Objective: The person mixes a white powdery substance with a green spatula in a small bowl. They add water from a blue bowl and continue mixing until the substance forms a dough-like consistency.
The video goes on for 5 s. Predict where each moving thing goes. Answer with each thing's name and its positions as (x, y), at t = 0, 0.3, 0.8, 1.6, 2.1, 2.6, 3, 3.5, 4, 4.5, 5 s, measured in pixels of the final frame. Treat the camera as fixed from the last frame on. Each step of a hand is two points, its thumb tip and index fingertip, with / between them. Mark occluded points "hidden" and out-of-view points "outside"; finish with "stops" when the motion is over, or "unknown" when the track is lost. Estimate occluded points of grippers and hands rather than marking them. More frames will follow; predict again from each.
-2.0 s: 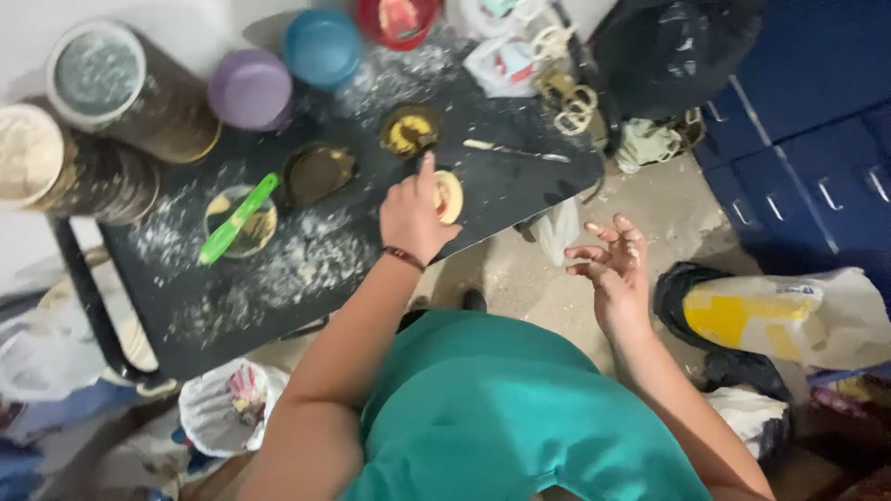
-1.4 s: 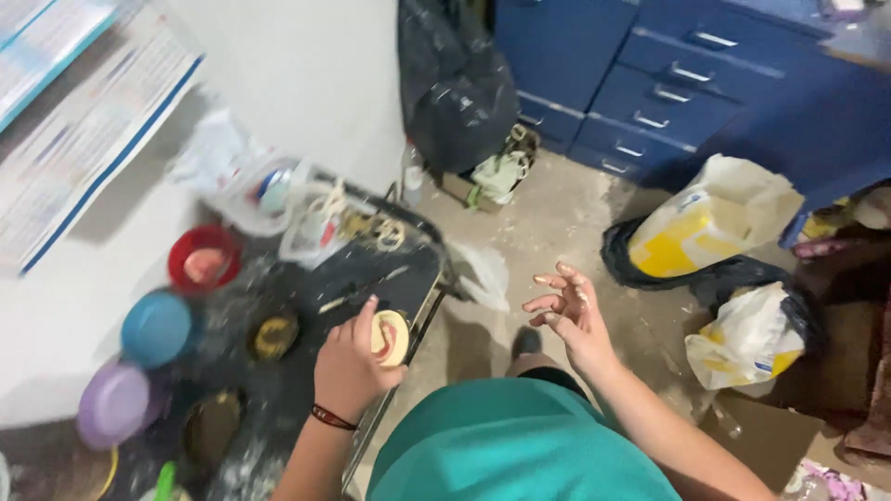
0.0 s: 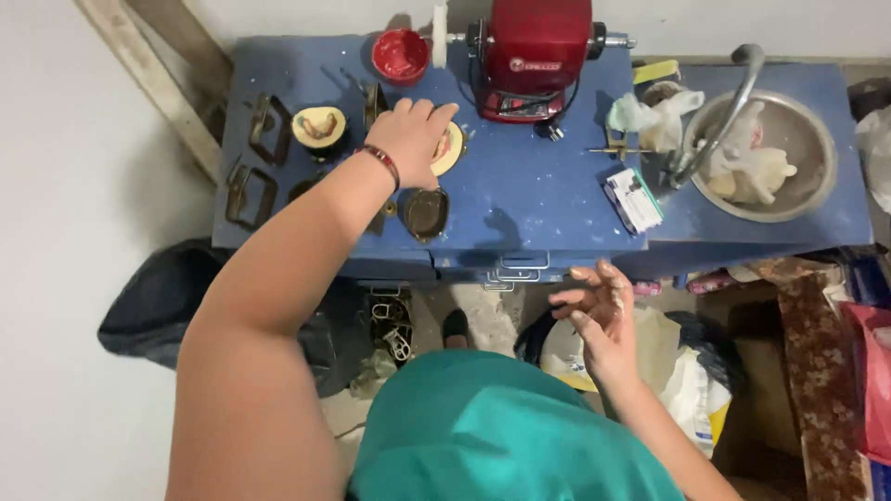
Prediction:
round yellow plaster denture mold: (444, 147) (445, 124) (439, 121) (444, 240) hidden hidden hidden hidden hidden hidden hidden
left hand: (429, 185)/(449, 110) (431, 155)/(451, 106) (427, 163)/(453, 98) (370, 476)/(425, 377) outside outside outside outside outside outside outside
right hand: (573, 314)/(603, 265) (539, 254)/(563, 206) (529, 235)/(551, 188) (634, 331)/(564, 297) outside outside outside outside outside outside outside

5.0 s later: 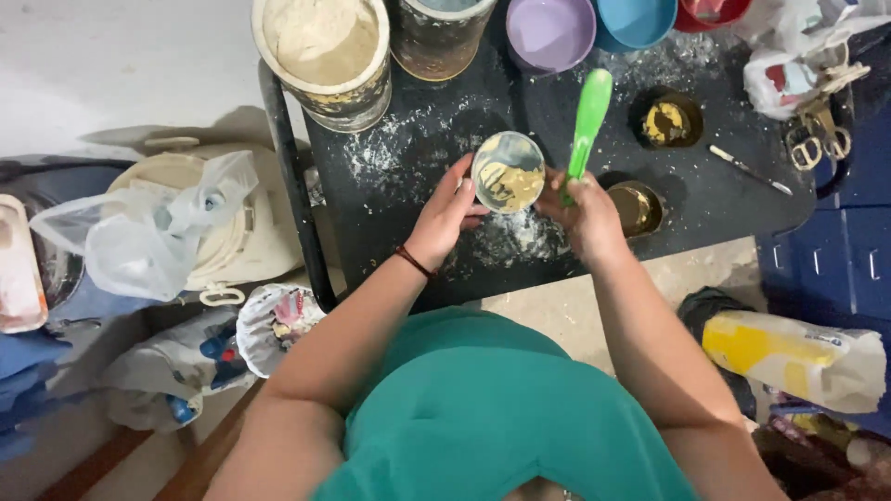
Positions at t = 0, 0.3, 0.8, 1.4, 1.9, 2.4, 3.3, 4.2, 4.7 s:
green spatula: (585, 134) (623, 196) (665, 212) (625, 229) (507, 230) (531, 242) (580, 224) (530, 246) (584, 230)
small clear mixing bowl: (508, 173) (554, 210) (564, 222) stops
tall canister of cream powder: (327, 56) (327, 56) (327, 56) (407, 202) (465, 252) (492, 250) stops
left hand: (471, 177)/(470, 160) (526, 189)/(524, 173) (348, 98)/(295, 63) (389, 249)/(363, 188) (450, 307)/(440, 269) (505, 308)/(491, 275) (503, 294)/(484, 263) stops
right hand: (571, 183)/(555, 186) (603, 242)/(588, 236) (658, 262)/(659, 258) (678, 267)/(673, 245) (523, 248)/(515, 228) (554, 229)/(538, 228) (587, 248)/(587, 233) (549, 235)/(538, 232) (631, 225)/(612, 221)

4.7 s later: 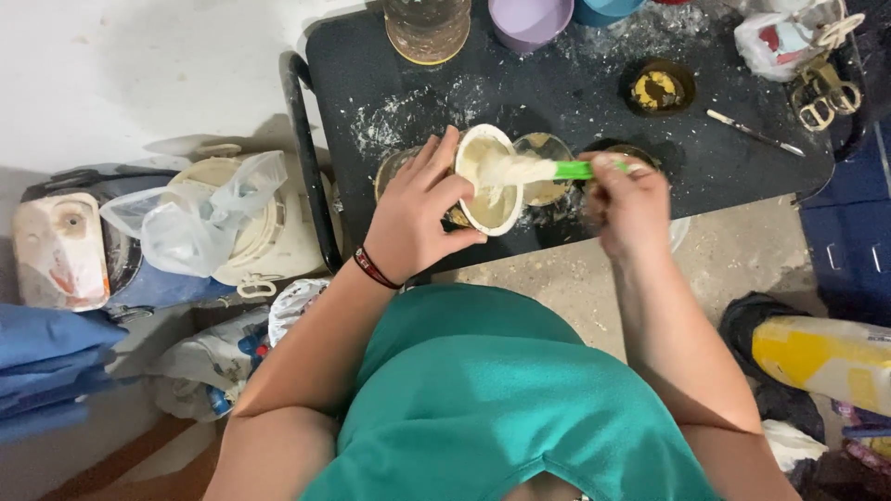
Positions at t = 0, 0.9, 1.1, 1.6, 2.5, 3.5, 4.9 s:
green spatula: (560, 170) (499, 197) (499, 207) (527, 195) (570, 188) (500, 212) (562, 190)
tall canister of cream powder: (471, 182) (470, 188) (470, 191) (473, 188) (454, 179) (469, 194) (449, 179)
left hand: (485, 237)/(465, 201) (486, 244)/(468, 210) (487, 246)/(471, 212) (490, 243)/(470, 209) (465, 231)/(441, 199) (485, 250)/(468, 218) (464, 233)/(435, 202)
right hand: (601, 159)/(585, 158) (502, 194)/(496, 187) (512, 194)/(508, 197) (551, 180)/(543, 179) (584, 191)/(584, 182) (521, 190)/(514, 188) (575, 187)/(573, 175)

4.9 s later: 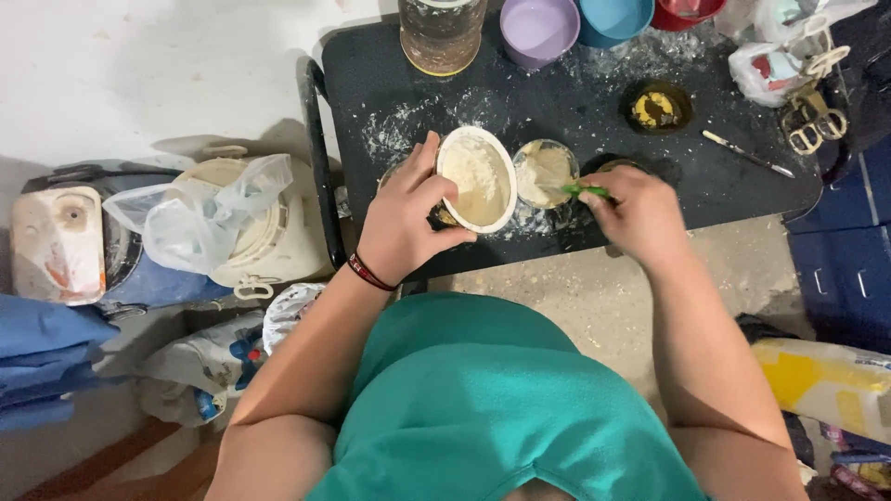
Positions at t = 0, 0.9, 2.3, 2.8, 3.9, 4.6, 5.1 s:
green spatula: (576, 189) (524, 216) stops
small clear mixing bowl: (544, 174) (544, 174) (526, 170) (531, 179) stops
tall canister of cream powder: (462, 181) (413, 166) (343, 35) stops
blue plastic bowl: (614, 17) (614, 17) (614, 17) (631, 17) (614, 174) (610, 168) (611, 166)
left hand: (474, 234)/(448, 202) (411, 202)/(383, 177) (498, 180)/(487, 162) (497, 174)/(498, 155) (504, 167)/(514, 151) (505, 170)/(510, 153) (498, 171)/(504, 154)
right hand: (582, 195)/(581, 183) (649, 162)/(606, 173) (608, 58)/(623, 44) (618, 68)/(637, 61) (612, 223)/(632, 214) (610, 216)/(629, 203) (614, 216)/(630, 203)

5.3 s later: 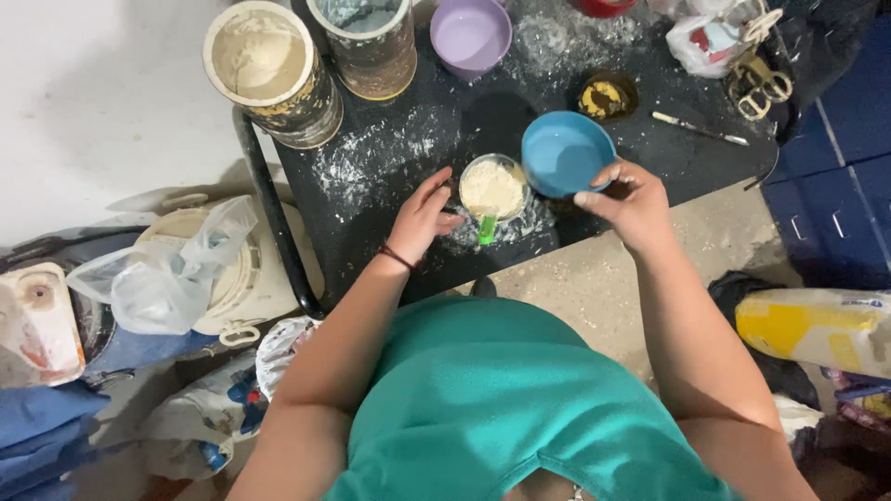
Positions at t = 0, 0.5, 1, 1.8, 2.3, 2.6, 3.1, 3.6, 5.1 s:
green spatula: (487, 227) (487, 227) (487, 227) (539, 184) (522, 179) (531, 187) (536, 188) (538, 180) (540, 173)
blue plastic bowl: (568, 154) (555, 17) (545, 39) stops
left hand: (445, 187)/(450, 171) (431, 217)/(432, 201) (453, 220)/(441, 180) (498, 227)/(483, 148) (498, 223)/(483, 150) (498, 213)/(488, 160) (500, 218)/(485, 150) stops
right hand: (578, 199)/(597, 186) (548, 57)/(569, 51) (565, 130)/(561, 99) (518, 189)/(517, 179) (504, 185)/(496, 179) (509, 196)/(510, 184) (514, 197)/(513, 190) (516, 190)/(513, 185) (516, 181)/(515, 175)

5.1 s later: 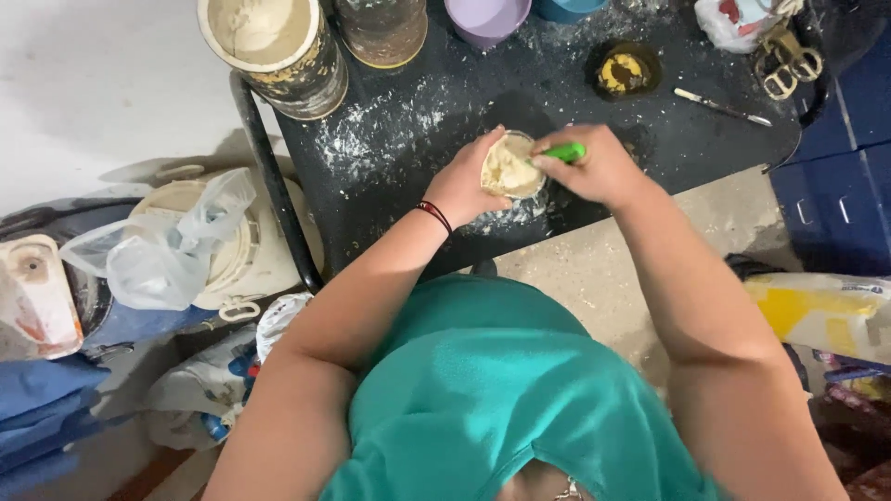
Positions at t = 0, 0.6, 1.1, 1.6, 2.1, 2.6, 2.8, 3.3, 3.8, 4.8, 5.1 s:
green spatula: (557, 153) (555, 175) (553, 166) (553, 164) (548, 167) (557, 158) (557, 158) (559, 162) (558, 166) (558, 164) (534, 156)
left hand: (513, 203)/(500, 128) (512, 208)/(500, 130) (510, 205)/(500, 134) (509, 202)/(504, 131) (511, 201)/(504, 131) (519, 183)/(478, 98) (515, 188)/(468, 115) (488, 193)/(475, 158) (460, 180)/(457, 124) (501, 207)/(499, 126) (504, 208)/(501, 127)
right hand: (533, 161)/(531, 155) (531, 184)/(533, 176) (531, 173)/(530, 166) (531, 171)/(530, 166) (526, 172)/(527, 163) (538, 164)/(537, 159) (537, 164)/(539, 159) (538, 166)/(540, 160) (535, 169)/(540, 163) (537, 170)/(535, 166) (510, 165)/(510, 158)

